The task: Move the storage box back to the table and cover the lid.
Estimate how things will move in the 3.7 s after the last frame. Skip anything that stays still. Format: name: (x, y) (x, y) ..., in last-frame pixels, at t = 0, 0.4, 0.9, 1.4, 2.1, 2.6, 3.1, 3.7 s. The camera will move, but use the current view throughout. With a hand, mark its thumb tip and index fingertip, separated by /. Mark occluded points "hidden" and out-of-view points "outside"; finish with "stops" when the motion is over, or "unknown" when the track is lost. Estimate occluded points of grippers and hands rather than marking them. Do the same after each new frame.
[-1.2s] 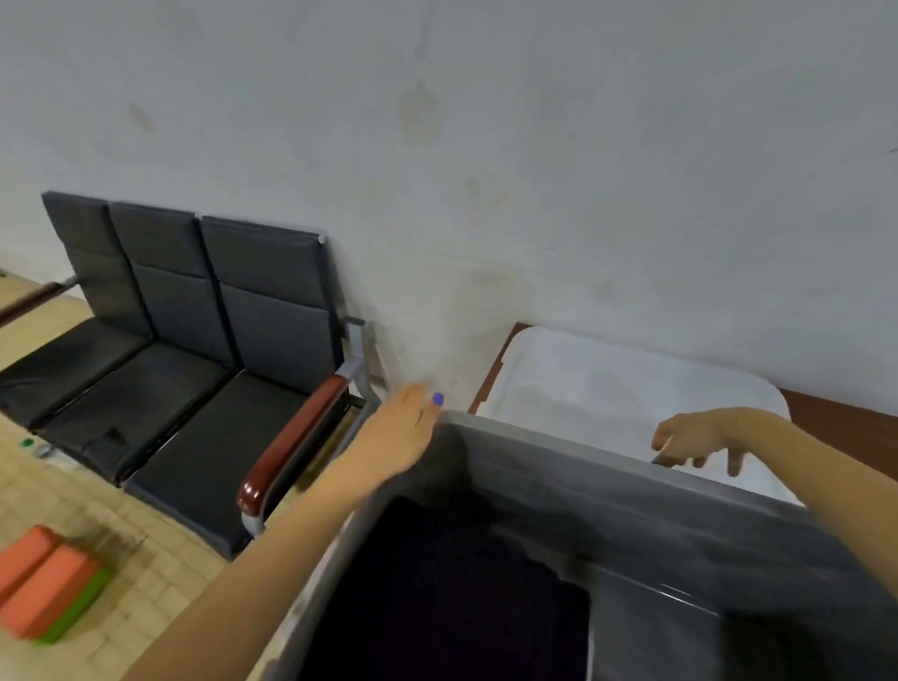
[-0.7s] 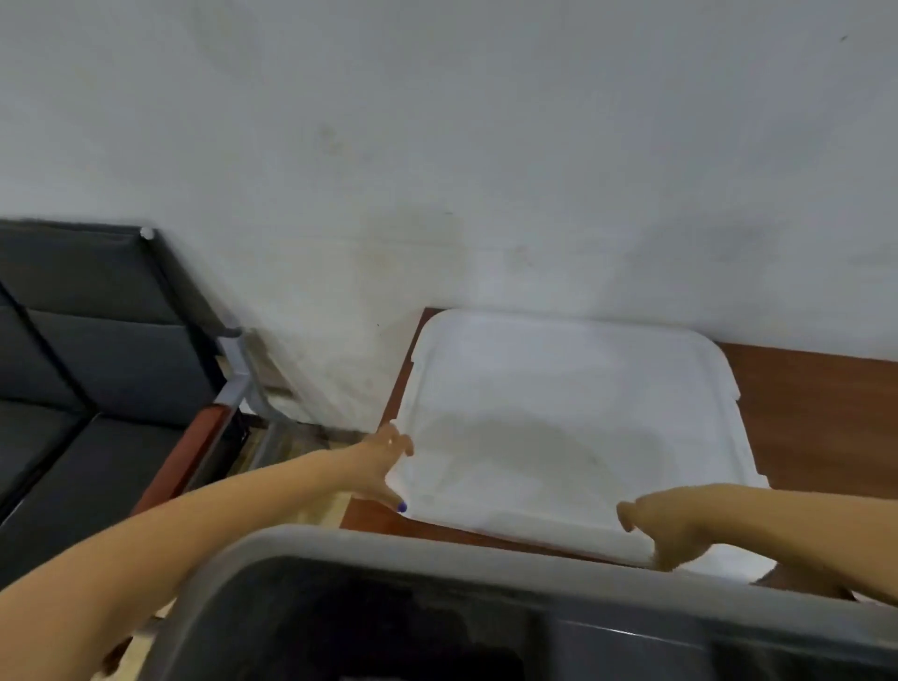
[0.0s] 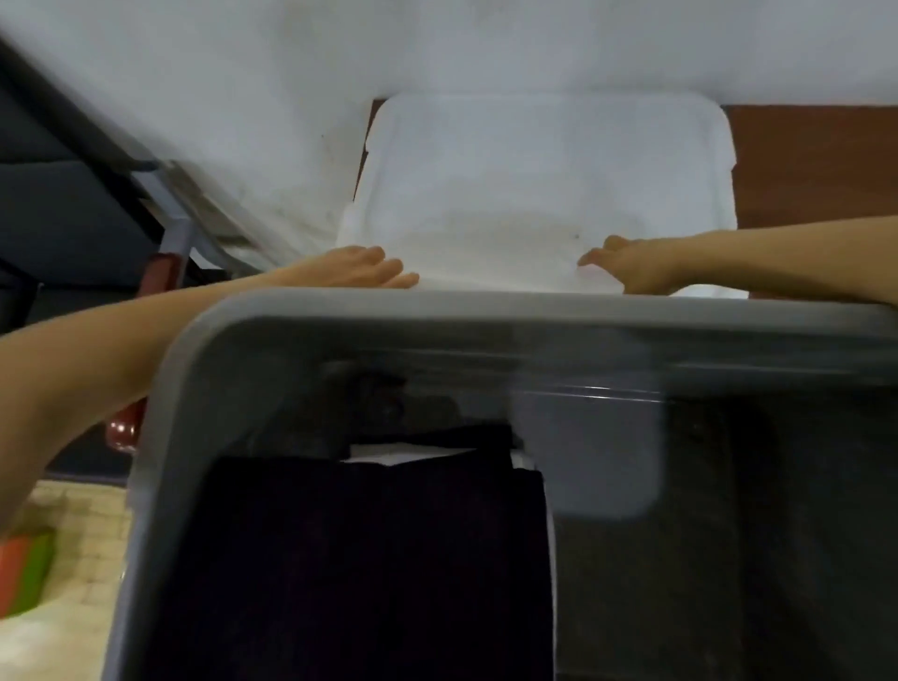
white plastic lid: (544, 204) (588, 162) outside hidden hidden hidden outside outside
left hand: (371, 321)/(402, 285) (375, 184)/(400, 130) outside outside outside (149, 622)/(232, 525) (256, 661)/(264, 551) outside/(278, 543)
right hand: (609, 308)/(579, 258) (655, 226)/(635, 171) outside outside outside/(672, 549) outside/(679, 622) outside/(694, 650) outside/(763, 573)

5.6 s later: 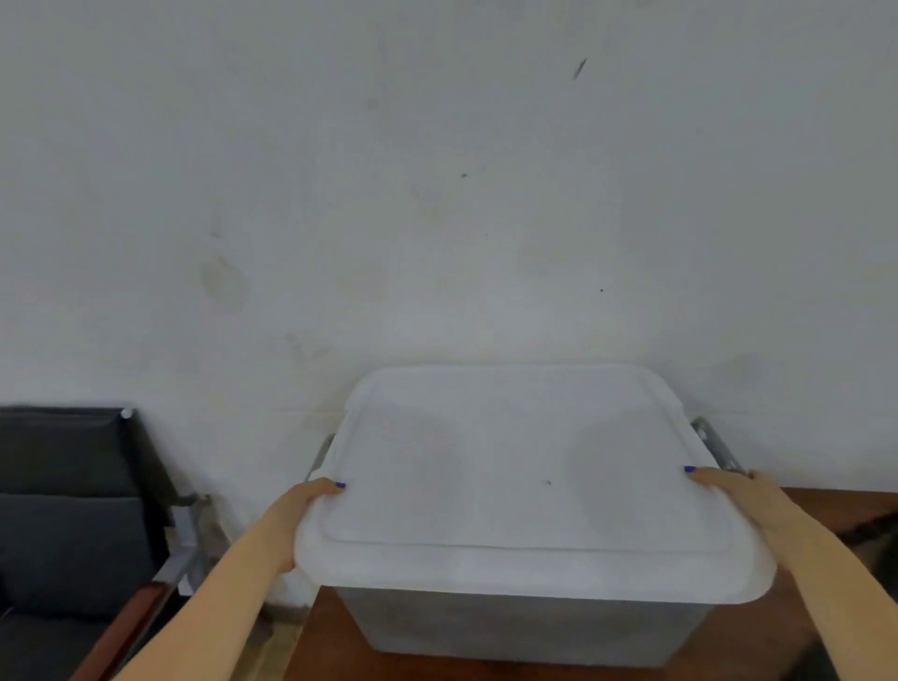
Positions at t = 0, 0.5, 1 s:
left hand: (350, 490)/(350, 493) (338, 482)/(321, 456) (338, 472)/(329, 431)
right hand: (680, 471)/(731, 473) (701, 458)/(715, 462) (658, 504)/(679, 475)

